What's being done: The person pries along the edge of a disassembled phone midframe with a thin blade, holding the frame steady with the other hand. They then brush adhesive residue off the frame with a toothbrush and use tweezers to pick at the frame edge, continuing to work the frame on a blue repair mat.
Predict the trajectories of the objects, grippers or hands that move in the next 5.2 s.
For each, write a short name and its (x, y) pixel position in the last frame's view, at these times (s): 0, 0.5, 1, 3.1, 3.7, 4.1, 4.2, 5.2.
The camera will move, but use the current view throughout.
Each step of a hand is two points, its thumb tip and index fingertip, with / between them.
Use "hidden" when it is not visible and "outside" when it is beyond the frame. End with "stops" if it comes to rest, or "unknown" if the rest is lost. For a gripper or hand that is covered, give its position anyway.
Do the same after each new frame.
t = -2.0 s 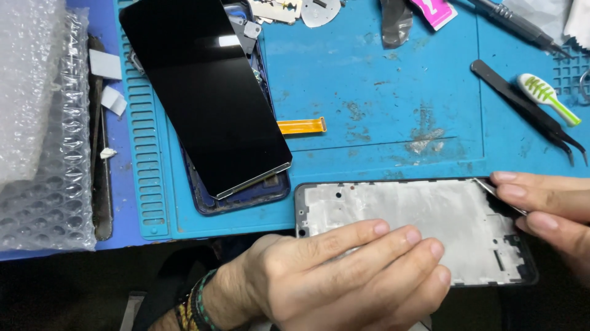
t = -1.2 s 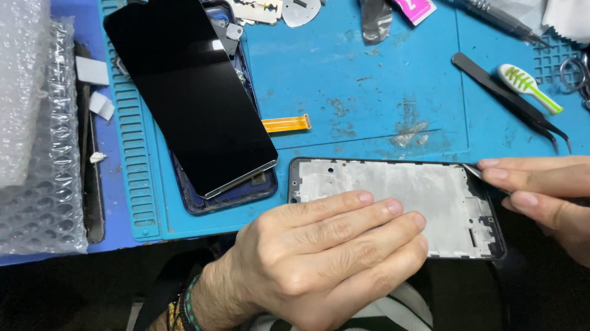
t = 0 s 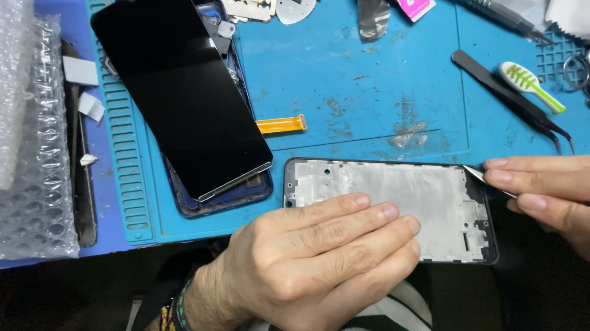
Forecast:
phone midframe with silver plate: (389, 211) (386, 214) (386, 213) (375, 208) (383, 207) stops
thin metal blade tool: (498, 188) (461, 186) (476, 185) (505, 156) (504, 183) (513, 184) (514, 184) (482, 175)
left hand: (403, 252)/(408, 247) (399, 255)/(403, 250) (400, 255)/(402, 249) (391, 252)/(393, 243) (399, 244)/(401, 241) (398, 243)/(399, 240) (398, 244)/(399, 241) (393, 252)/(398, 244)
right hand: (529, 197)/(506, 189) (485, 205)/(488, 207) (501, 202)/(497, 197) (533, 174)/(527, 153) (525, 205)/(531, 179) (536, 185)/(519, 172) (540, 184)/(519, 173) (504, 192)/(499, 191)

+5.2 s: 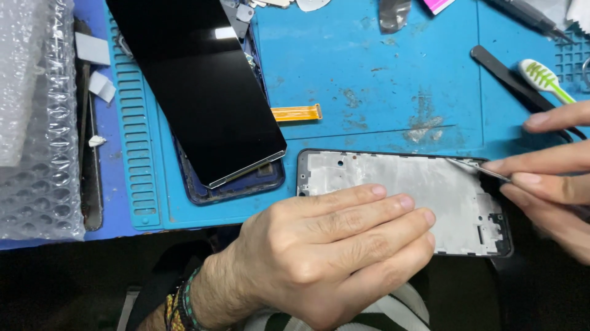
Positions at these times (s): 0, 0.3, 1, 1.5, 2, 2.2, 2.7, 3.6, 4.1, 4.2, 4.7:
thin metal blade tool: (493, 174) (488, 181) (484, 177) (484, 176) (481, 178) (478, 177) (489, 177) (483, 178) (480, 174) (480, 173) (485, 153)
right hand: (515, 192)/(511, 190) (504, 195)/(506, 196) (501, 195)/(501, 192) (499, 190)/(500, 194) (496, 194)/(501, 192) (494, 193)/(496, 190) (507, 191)/(508, 186) (497, 192)/(500, 190) (500, 190)/(496, 189) (498, 188)/(492, 199) (475, 157)/(454, 152)

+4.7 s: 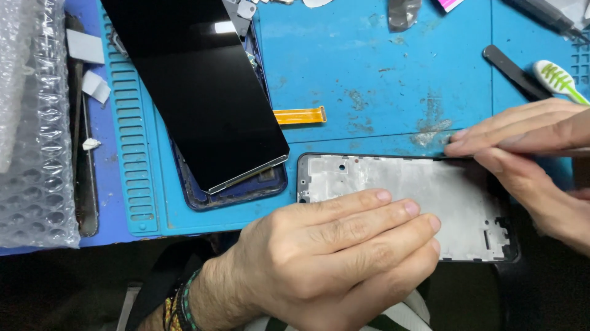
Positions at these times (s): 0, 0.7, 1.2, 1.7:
right hand: (482, 158)/(461, 153) (487, 155)/(459, 152) (508, 152)/(469, 153) (501, 152)/(464, 148)

